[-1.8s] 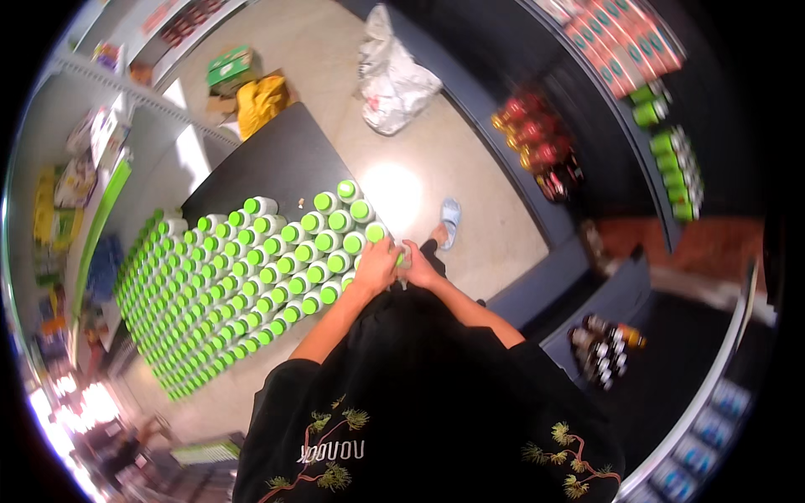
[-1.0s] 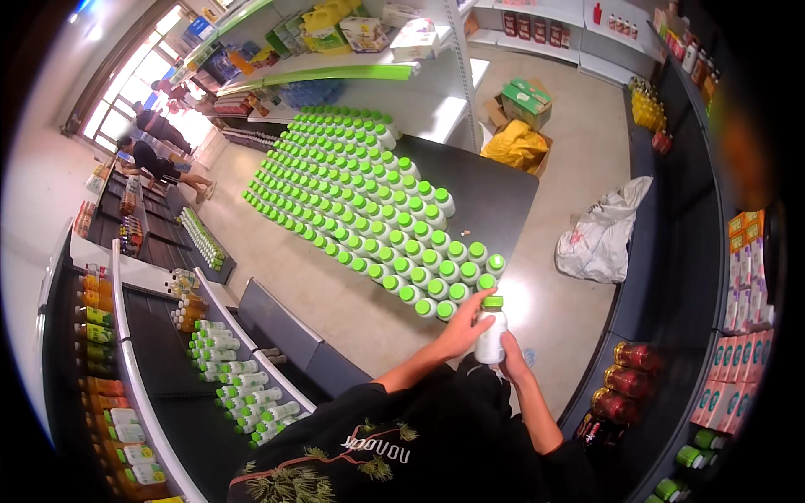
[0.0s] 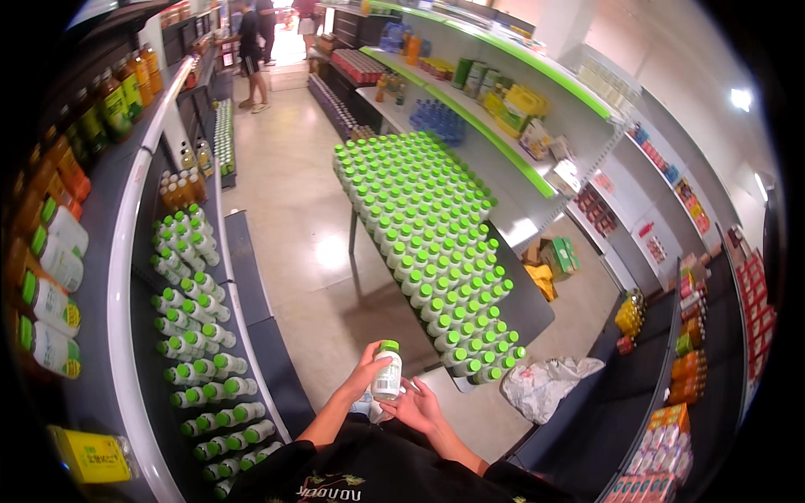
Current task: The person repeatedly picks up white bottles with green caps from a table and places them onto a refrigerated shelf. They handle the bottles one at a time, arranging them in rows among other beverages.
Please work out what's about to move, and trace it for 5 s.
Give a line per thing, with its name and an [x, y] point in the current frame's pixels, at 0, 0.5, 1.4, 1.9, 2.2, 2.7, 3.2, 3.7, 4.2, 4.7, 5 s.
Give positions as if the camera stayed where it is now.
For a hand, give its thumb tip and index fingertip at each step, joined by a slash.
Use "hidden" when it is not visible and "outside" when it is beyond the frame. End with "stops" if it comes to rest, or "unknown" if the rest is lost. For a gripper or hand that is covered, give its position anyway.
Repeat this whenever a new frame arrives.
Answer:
white bottle with green cap: [386, 371] [377, 359] [204, 279] [198, 199] [218, 142] [188, 123] [103, 155] [84, 183] [77, 187] stops
left hand: [390, 360]/[387, 343] [384, 355]/[367, 323] [220, 317]/[180, 289] [203, 240]/[174, 211] [215, 180]/[206, 158] [189, 166]/[178, 136] [128, 192]/[109, 170] [109, 194]/[91, 191] [99, 195]/[86, 193] [124, 170]/[112, 160] [212, 192]/[199, 187]
right hand: [417, 378]/[392, 375] [382, 384]/[377, 361] [232, 325]/[223, 260] [218, 241]/[201, 193] [227, 181]/[220, 138] [196, 159]/[191, 120] [115, 182]/[110, 154] [96, 203]/[88, 175] [88, 205]/[82, 187] [96, 197]/[84, 169] [179, 194]/[186, 185]

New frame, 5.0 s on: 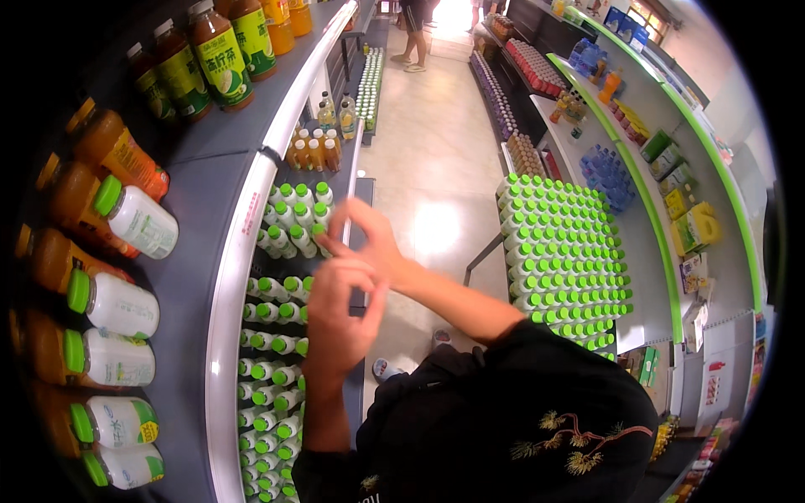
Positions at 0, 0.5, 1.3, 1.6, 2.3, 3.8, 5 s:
white bottle with green cap: hidden hidden hidden hidden [538, 468] [515, 458] [540, 435]
left hand: [384, 285]/[367, 281] [425, 319]/[425, 315] [418, 324]/[418, 321] [432, 333]/[424, 333] [506, 429]/[500, 426] [502, 464]/[517, 449] [535, 440]/[537, 422]
right hand: [320, 239]/[334, 231] [422, 292]/[421, 297] [424, 322]/[421, 327] [434, 335]/[435, 338] [518, 428]/[519, 425] [497, 452]/[507, 452] [510, 446]/[507, 446]

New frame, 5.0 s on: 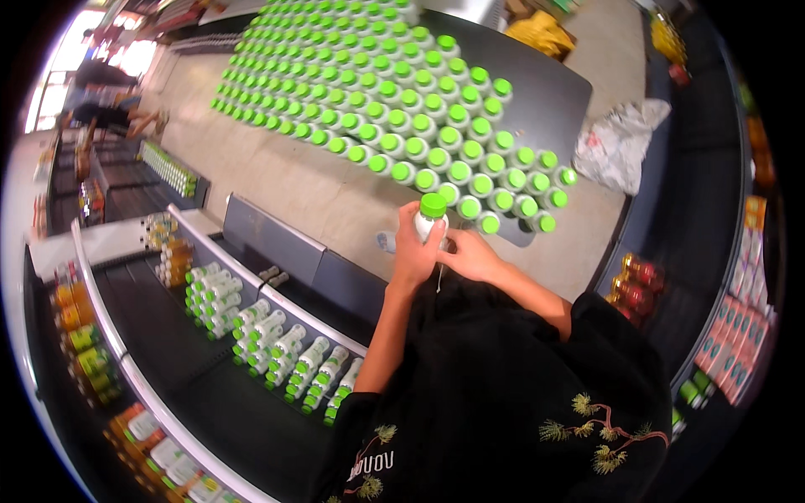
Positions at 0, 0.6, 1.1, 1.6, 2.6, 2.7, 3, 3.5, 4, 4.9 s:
white bottle with green cap: [141, 428] [141, 428] [141, 428] [141, 428] [141, 428] [141, 428] [141, 428] [158, 435] [137, 425] [151, 430]
white bottle with green cap: [431, 219] [312, 229] [201, 298] [116, 383] [134, 415] [134, 415] [130, 417] [144, 422] [139, 416] [135, 416]
left hand: [441, 224]/[422, 205] [301, 224]/[298, 217] [194, 302]/[192, 299] [115, 373]/[112, 384] [127, 417]/[137, 433] [127, 417]/[136, 433] [124, 418]/[132, 435] [160, 444]/[139, 446] [136, 419]/[123, 423] [265, 352]/[264, 344]
right hand: [432, 255]/[445, 249] [340, 249]/[352, 238] [237, 293]/[229, 281] [150, 370]/[133, 364] [147, 409]/[145, 397] [147, 409]/[145, 397] [143, 415]/[142, 405] [152, 410]/[147, 404] [146, 400]/[144, 403] [261, 343]/[260, 347]

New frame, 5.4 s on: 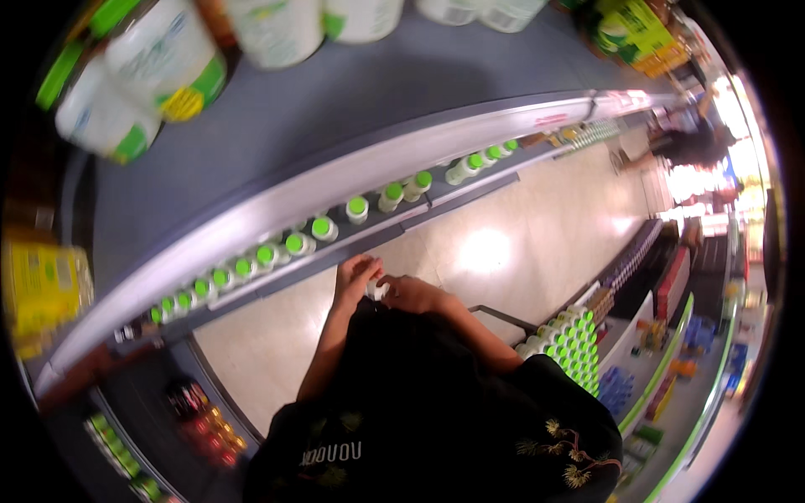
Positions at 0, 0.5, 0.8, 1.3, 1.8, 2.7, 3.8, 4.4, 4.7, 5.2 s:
white bottle with green cap: hidden hidden hidden hidden [330, 469] [330, 469] [330, 469] [330, 469] [329, 469] [334, 493]
white bottle with green cap: hidden hidden hidden hidden [359, 481] [344, 452] [349, 448] [350, 448] [350, 448] hidden
left hand: [377, 260]/[378, 266] [396, 250]/[394, 253] [444, 301]/[438, 299] [421, 385]/[416, 382] [368, 444]/[372, 441] [337, 443]/[350, 447] [341, 440]/[357, 446] [363, 430]/[375, 437] [365, 446]/[374, 453] [331, 464]/[332, 475]
right hand: [385, 301]/[381, 285] [398, 289]/[393, 280] [454, 321]/[451, 312] [425, 405]/[427, 398] [369, 486]/[372, 486] [338, 429]/[345, 433] [337, 423]/[341, 430] [325, 428]/[325, 426] [320, 436]/[317, 441] [331, 445]/[329, 453]

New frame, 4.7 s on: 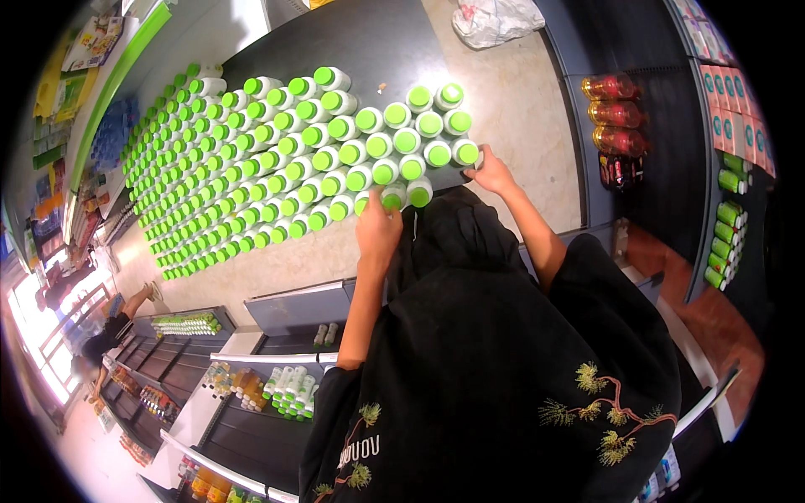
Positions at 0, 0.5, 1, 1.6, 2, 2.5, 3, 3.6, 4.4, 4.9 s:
white bottle with green cap: [467, 153] [469, 152] [460, 167] [309, 335] [351, 430] outside outside outside outside outside
left hand: [395, 207]/[384, 189] [456, 180]/[464, 152] [463, 178]/[452, 148] [306, 305]/[284, 285] [349, 410]/[328, 412] [354, 502]/outside outside outside outside outside
right hand: [466, 173]/[475, 153] [453, 167]/[463, 139] [459, 196]/[463, 177] [361, 303]/[354, 272] [379, 376]/[352, 367] [368, 474]/[339, 482] outside outside outside outside

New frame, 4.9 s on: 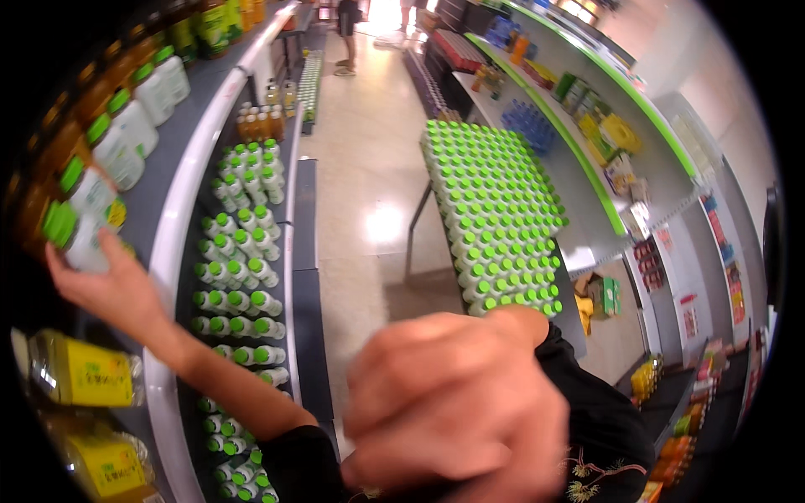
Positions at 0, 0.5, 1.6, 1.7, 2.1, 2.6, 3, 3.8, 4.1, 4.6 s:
white bottle with green cap: [78, 239] hidden hidden hidden hidden hidden hidden [72, 264] stops
white bottle with green cap: [510, 365] [510, 365] [504, 366] [503, 366] [499, 371] [503, 384] [469, 353] [203, 242] [143, 192] [102, 217]
left hand: [97, 227]/[53, 243] [137, 191]/[112, 190] [500, 378]/[509, 357] [500, 377]/[508, 355] [496, 379]/[497, 362] [497, 390]/[496, 377] [468, 355]/[462, 342] [220, 262]/[171, 223] [154, 222]/[114, 199] [119, 252]/[80, 236]
right hand: [462, 432]/[445, 457] [499, 403]/[496, 394] [475, 372]/[491, 368] [474, 370]/[492, 366] [476, 374]/[488, 368] [483, 397]/[485, 386] [452, 377]/[451, 360] [232, 266]/[213, 227] [171, 239]/[157, 192] [128, 254]/[106, 199]

